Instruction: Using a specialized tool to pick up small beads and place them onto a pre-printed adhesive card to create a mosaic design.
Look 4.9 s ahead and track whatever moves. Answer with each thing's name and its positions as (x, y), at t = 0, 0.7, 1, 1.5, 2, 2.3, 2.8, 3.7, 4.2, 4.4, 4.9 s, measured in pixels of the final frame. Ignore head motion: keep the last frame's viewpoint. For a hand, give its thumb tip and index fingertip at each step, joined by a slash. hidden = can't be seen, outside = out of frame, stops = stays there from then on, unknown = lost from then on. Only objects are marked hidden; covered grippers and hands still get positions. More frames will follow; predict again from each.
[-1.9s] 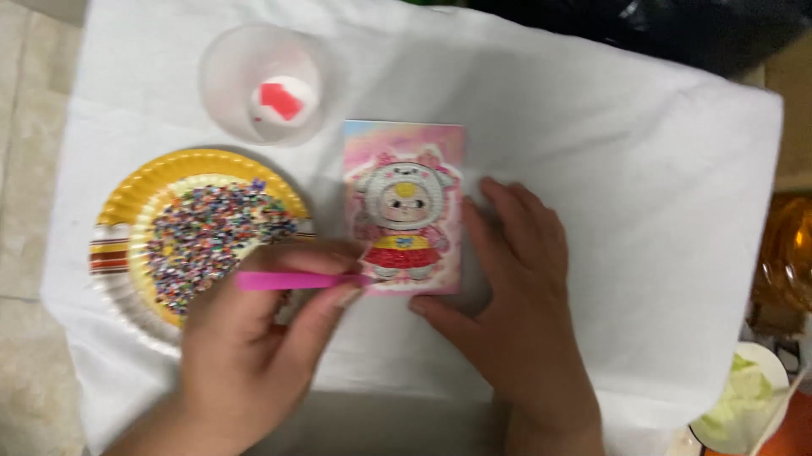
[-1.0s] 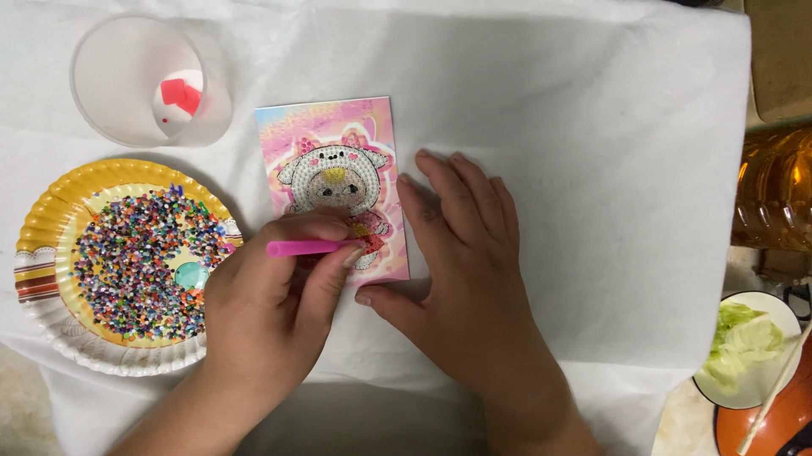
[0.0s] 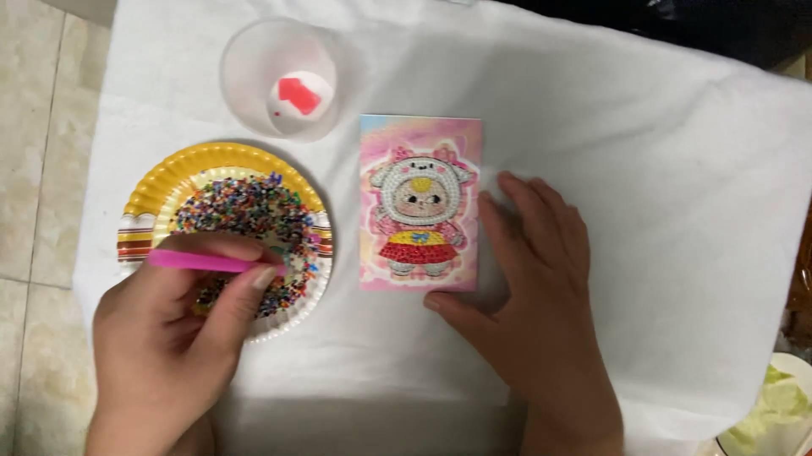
pink applicator pen: (218, 263) (238, 251) (230, 252) (406, 242) (412, 238) (413, 236) (283, 224) (75, 234) (228, 260) (236, 263) (220, 252)
pink cartoon mosaic card: (420, 204) (420, 204) (420, 204) (420, 204) (420, 204) (420, 204) (384, 217) (408, 195) (422, 227) (415, 224) (415, 224)
left hand: (262, 267)/(256, 260) (275, 263)/(270, 255) (284, 259)/(275, 249) (433, 250)/(427, 230) (436, 247)/(429, 230) (438, 246)/(430, 230) (332, 233)/(321, 221) (139, 235)/(121, 226) (261, 286)/(243, 285) (263, 287)/(248, 291) (275, 276)/(258, 260)
right hand: (436, 298)/(481, 201) (433, 298)/(475, 204) (432, 297)/(482, 206) (431, 303)/(484, 207) (430, 299)/(484, 205) (430, 300)/(483, 205) (428, 297)/(479, 208) (449, 273)/(447, 290) (466, 280)/(476, 268) (466, 277)/(473, 270) (458, 277)/(470, 263)

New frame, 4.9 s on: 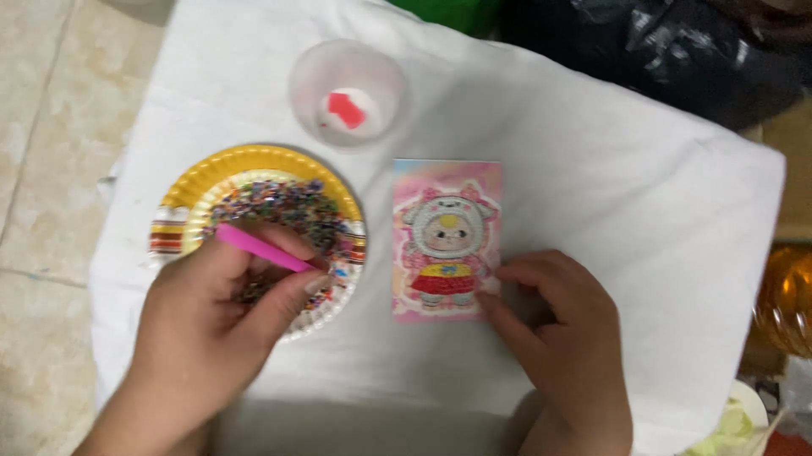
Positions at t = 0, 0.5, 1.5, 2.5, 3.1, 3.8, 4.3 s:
pink applicator pen: (270, 251) (439, 265) (436, 254) (248, 260) (246, 257) (257, 261) (267, 263)
left hand: (319, 279)/(305, 262) (466, 275)/(462, 253) (469, 269)/(462, 250) (286, 283)/(276, 271) (288, 271)/(279, 262) (292, 276)/(286, 266) (298, 276)/(294, 269)
right hand: (485, 292)/(497, 279) (478, 311)/(504, 287) (485, 311)/(506, 289) (469, 313)/(493, 286) stops

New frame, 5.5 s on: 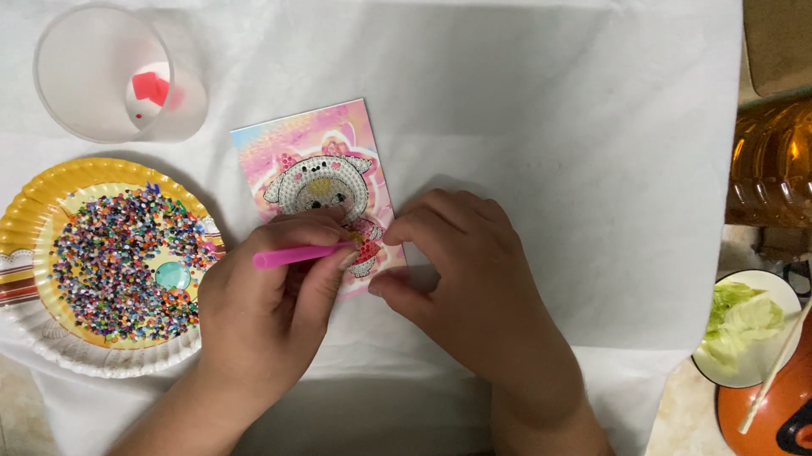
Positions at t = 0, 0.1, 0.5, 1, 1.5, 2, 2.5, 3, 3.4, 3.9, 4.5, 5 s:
pink applicator pen: (304, 253) (304, 254) (266, 238) (225, 255) (175, 275) (124, 290) (22, 269) (87, 258) (82, 256) (262, 269) (297, 253) (274, 256)
left hand: (343, 252)/(329, 234) (345, 252)/(331, 235) (315, 241)/(306, 227) (284, 261)/(271, 241) (242, 275)/(223, 258) (197, 287)/(174, 270) (100, 264)/(78, 253) (139, 263)/(120, 258) (141, 262)/(121, 254) (317, 274)/(298, 260) (343, 257)/(330, 243) (330, 257)/(313, 244)
right hand: (380, 277)/(391, 250) (379, 279)/(390, 251) (378, 280)/(389, 249) (372, 278)/(363, 237) (371, 275)/(357, 256) (373, 275)/(355, 252) (377, 279)/(348, 247) (377, 284)/(369, 202) (382, 282)/(377, 192) (377, 291)/(376, 196) stops

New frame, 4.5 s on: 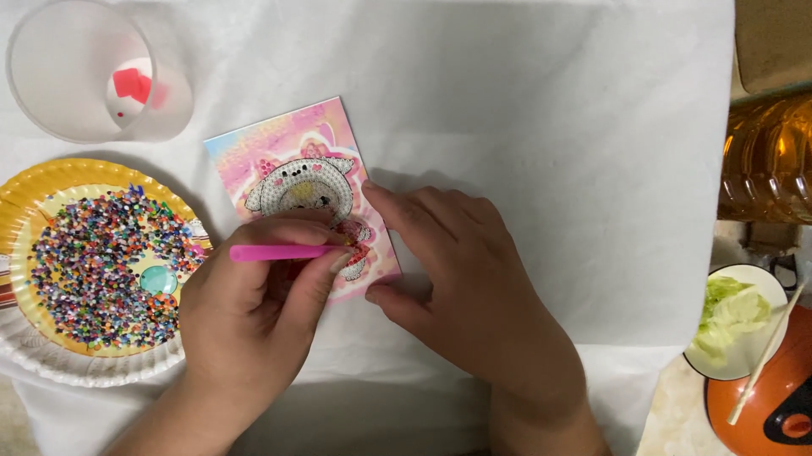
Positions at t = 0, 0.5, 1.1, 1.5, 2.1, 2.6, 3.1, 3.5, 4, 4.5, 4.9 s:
pink applicator pen: (288, 252) (264, 255) outside outside outside outside outside outside outside outside outside
left hand: (336, 255)/(323, 241) (323, 255)/(305, 242) (53, 262)/(39, 256) (50, 248)/(38, 239) outside outside outside outside/(10, 253) outside outside outside
right hand: (379, 284)/(369, 196) (377, 282)/(369, 196) (366, 292)/(363, 195) (372, 291)/(375, 199) (379, 289)/(382, 196) stops

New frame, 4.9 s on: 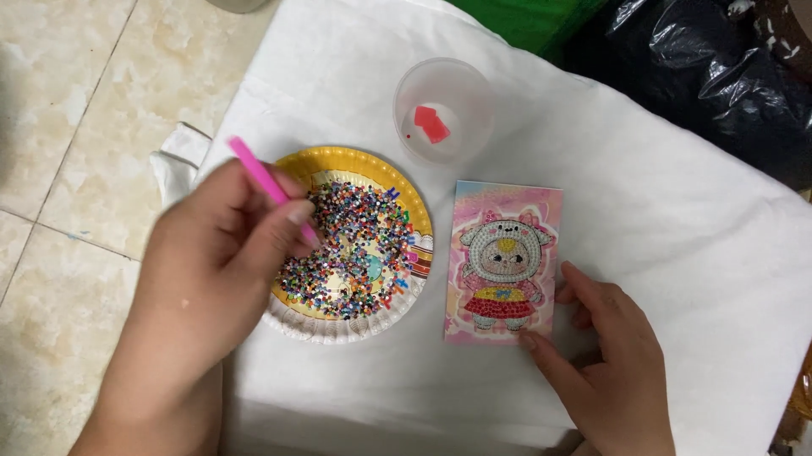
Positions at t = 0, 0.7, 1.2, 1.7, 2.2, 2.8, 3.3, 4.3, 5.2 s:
pink applicator pen: (275, 193) (284, 198) (283, 195) (452, 309) (512, 312) (511, 310) (507, 306) (166, 200) (260, 217)
left hand: (301, 208)/(304, 208) (310, 214)/(310, 217) (312, 210)/(307, 217) (485, 326)/(486, 309) (532, 319)/(535, 306) (534, 317)/(532, 302) (531, 316)/(527, 297) (233, 202)/(216, 198) (289, 235)/(277, 244)
right hand: (528, 338)/(558, 267) (530, 338)/(557, 269) (528, 336)/(559, 267) (508, 352)/(553, 277) (523, 349)/(565, 278) (523, 349)/(568, 277) (518, 347)/(567, 275) (468, 376)/(514, 307) (481, 396)/(539, 303)

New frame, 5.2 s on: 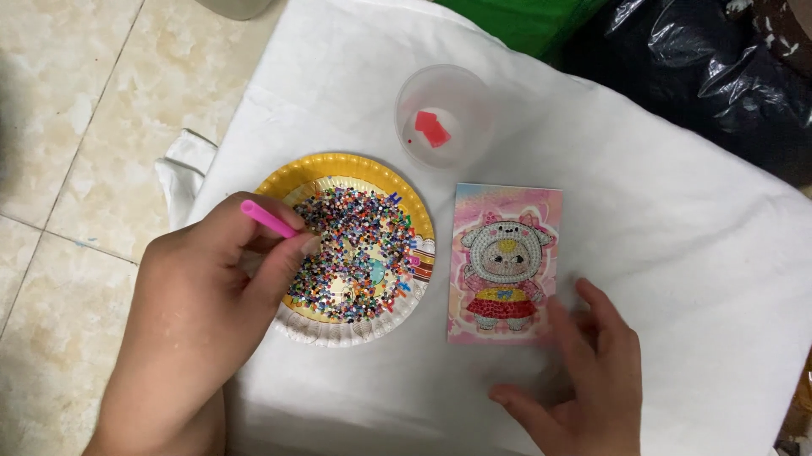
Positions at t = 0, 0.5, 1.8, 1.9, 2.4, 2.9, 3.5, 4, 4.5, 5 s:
pink applicator pen: (275, 223) (277, 225) (484, 310) (514, 307) (523, 299) (519, 291) (493, 275) (171, 203) (274, 216) (294, 218)
left hand: (305, 240)/(292, 249) (306, 242)/(297, 247) (515, 323)/(516, 300) (537, 319)/(537, 294) (545, 307)/(541, 290) (543, 303)/(539, 286) (517, 291)/(517, 277) (166, 195)/(158, 183) (315, 235)/(306, 227) (322, 237)/(310, 242)
right hand: (494, 397)/(551, 304) (521, 373)/(573, 295) (518, 352)/(579, 283) (515, 348)/(578, 284) (519, 342)/(581, 284) (518, 340)/(581, 281) (508, 341)/(536, 301) (478, 363)/(505, 304) (472, 354)/(501, 309) (476, 354)/(506, 309)

